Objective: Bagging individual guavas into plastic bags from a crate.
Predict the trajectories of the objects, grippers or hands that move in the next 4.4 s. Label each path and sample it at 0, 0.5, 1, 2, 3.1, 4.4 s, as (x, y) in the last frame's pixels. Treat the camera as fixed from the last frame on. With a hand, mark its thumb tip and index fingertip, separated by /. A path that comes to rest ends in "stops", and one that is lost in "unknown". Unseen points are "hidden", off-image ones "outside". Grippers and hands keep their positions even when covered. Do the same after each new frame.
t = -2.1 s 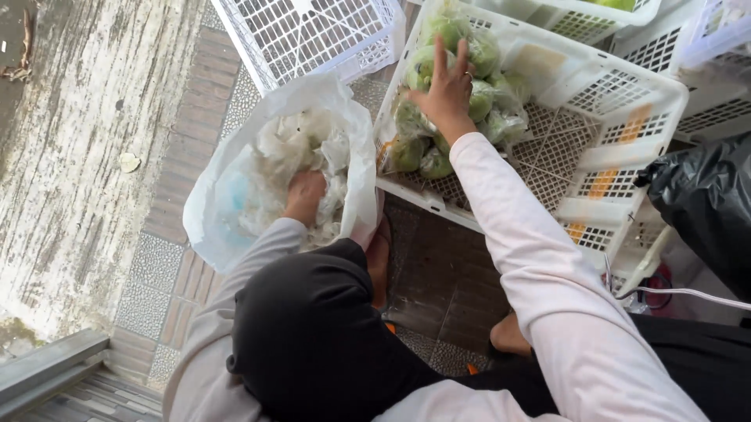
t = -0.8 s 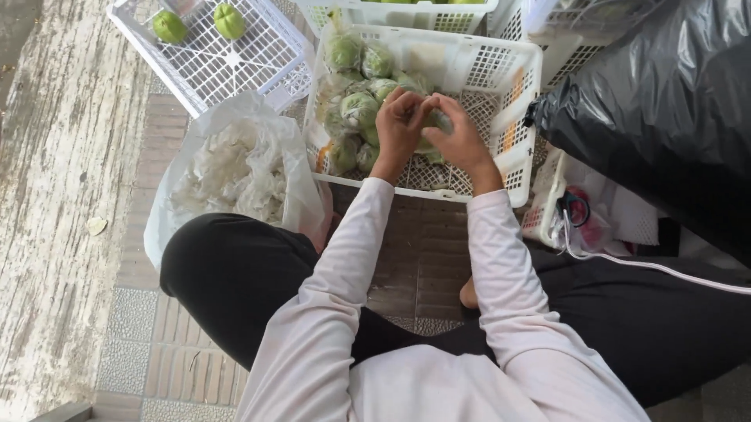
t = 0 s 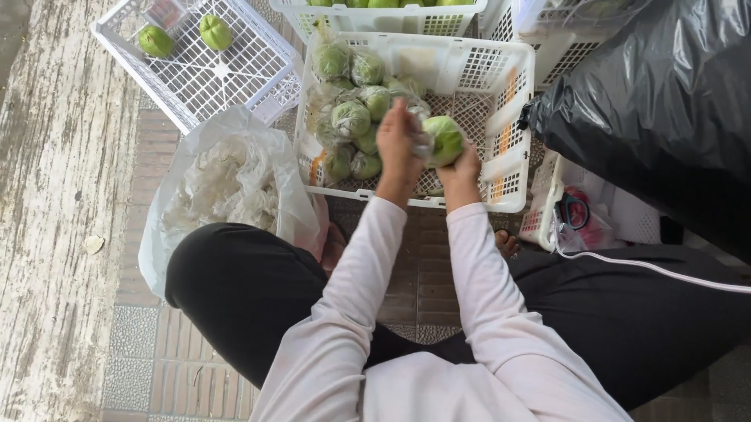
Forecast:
green guava: (442, 140) (445, 137) (416, 147) (429, 126) (418, 45) hidden
green guava: (332, 60) (332, 60) (332, 60) (332, 60) (332, 60) (373, 89)
crumpled clear plastic wrappers: (420, 138) (461, 123) (413, 120) (455, 104) (468, 147) (429, 150)
left hand: (398, 99)/(406, 120) (459, 135)/(446, 94) (400, 111)/(402, 115) (443, 120)/(424, 99) (393, 40)/(408, 48) (365, 61)/(362, 70)
right hand: (465, 133)/(463, 127) (477, 125)/(479, 114) (425, 132)/(430, 118) (447, 110)/(448, 154) (481, 143)/(485, 133) (427, 117)/(430, 107)

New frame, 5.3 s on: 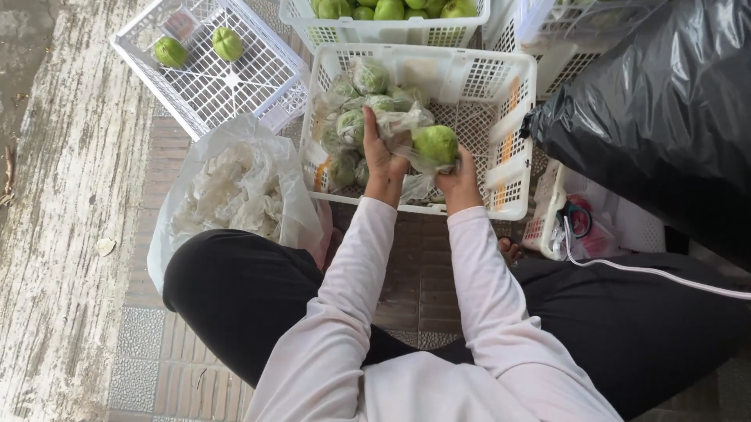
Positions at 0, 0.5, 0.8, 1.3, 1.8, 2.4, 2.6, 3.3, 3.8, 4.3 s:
green guava: (434, 147) (445, 141) (419, 129) hidden hidden hidden hidden hidden hidden hidden
green guava: (352, 125) (352, 125) (352, 125) hidden hidden (418, 150) (428, 147) (425, 163) (452, 143) (424, 158)
crumpled clear plastic wrappers: (420, 184) (462, 129) (490, 146) (482, 152) (475, 152) (430, 195) (430, 189) hidden hidden hidden
left hand: (369, 108)/(383, 118) (455, 146)/(429, 119) (408, 122)/(423, 121) (379, 18)/(384, 23) (373, 163)/(351, 130) (436, 155)/(407, 123) (422, 143)/(423, 137) (393, 129)/(398, 140) (415, 133)/(419, 117) (413, 128)/(418, 129)
right hand: (452, 140)/(450, 139) (502, 129)/(501, 123) (555, 146)/(534, 132) (535, 151)/(522, 147) (516, 134)/(508, 153) (436, 160)/(437, 138) (425, 158)/(441, 127) (460, 146)/(452, 149) (489, 135)/(482, 143) (437, 139)/(432, 135)

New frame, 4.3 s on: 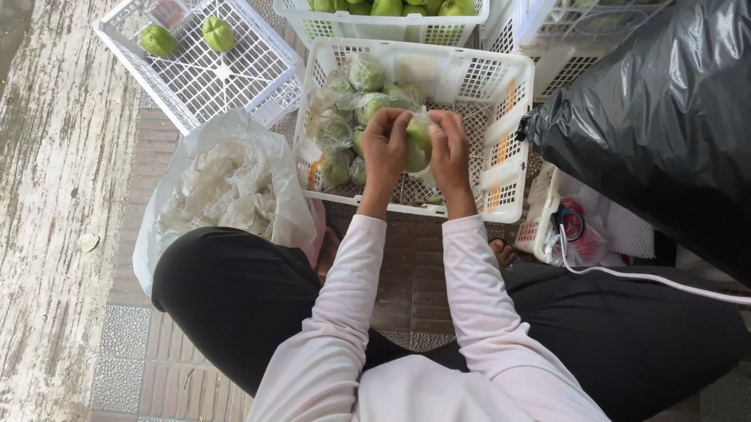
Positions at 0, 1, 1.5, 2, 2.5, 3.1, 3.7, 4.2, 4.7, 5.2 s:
green guava: (417, 143) (408, 142) (430, 125) (414, 130) (413, 137) (427, 151) (441, 149) stops
crumpled clear plastic wrappers: hidden (403, 193) (433, 182) (449, 134) (450, 149) (438, 193) stops
left hand: (406, 111)/(410, 113) (388, 130)/(387, 140) (436, 128)/(413, 122) (394, 130)/(419, 134) (392, 128)/(417, 135) (440, 164)/(425, 129) (424, 127)/(427, 122) (433, 133)/(425, 125) stops
right hand: (429, 123)/(424, 119) (401, 169)/(424, 111) (457, 122)/(451, 114) (481, 125)/(470, 122) (469, 115)/(480, 115) (454, 122)/(436, 137) (467, 126)/(454, 133) stops

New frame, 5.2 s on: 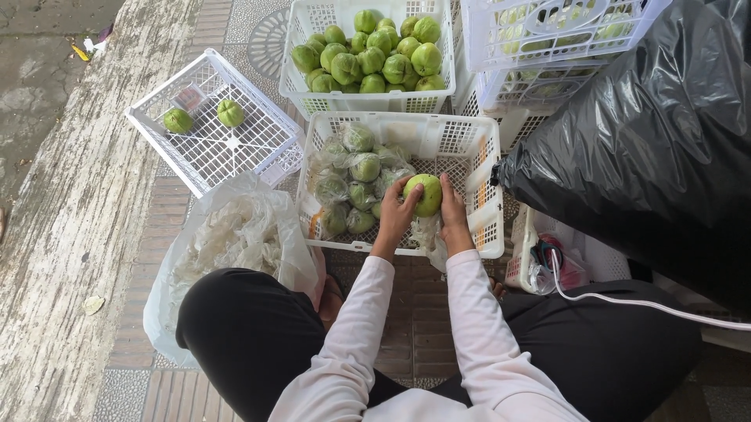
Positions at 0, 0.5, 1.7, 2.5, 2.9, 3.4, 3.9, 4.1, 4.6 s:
green guava: (424, 193) (423, 195) (419, 193) (356, 39) stops
crumpled clear plastic wrappers: (428, 236) (428, 236) (429, 237) (433, 222) (427, 213) (376, 205) (400, 202) stops
left hand: (421, 184)/(413, 175) (422, 184)/(413, 175) (432, 200)/(406, 178) (379, 87)/(379, 96) (404, 186)/(420, 189) (361, 191)/(372, 193) (371, 192)/(385, 197) (376, 193)/(389, 198) (385, 192)/(395, 197)
right hand: (447, 175)/(437, 181) (445, 176)/(436, 182) (439, 177)/(436, 185) (465, 181)/(454, 196) (446, 174)/(439, 184) (371, 203)/(390, 177) (402, 188)/(402, 188) (404, 189)/(405, 190) (410, 187)/(412, 192)

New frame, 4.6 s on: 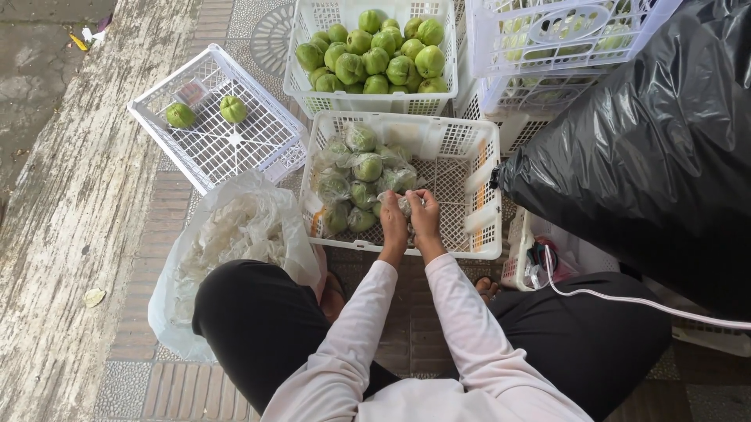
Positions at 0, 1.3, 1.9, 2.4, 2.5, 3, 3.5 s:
left hand: (382, 194)/(392, 199) (393, 195)/(395, 197) (399, 197)/(398, 196) (404, 198)/(400, 194) (404, 198)/(401, 193) (409, 199)/(404, 191) (414, 199)/(410, 187)

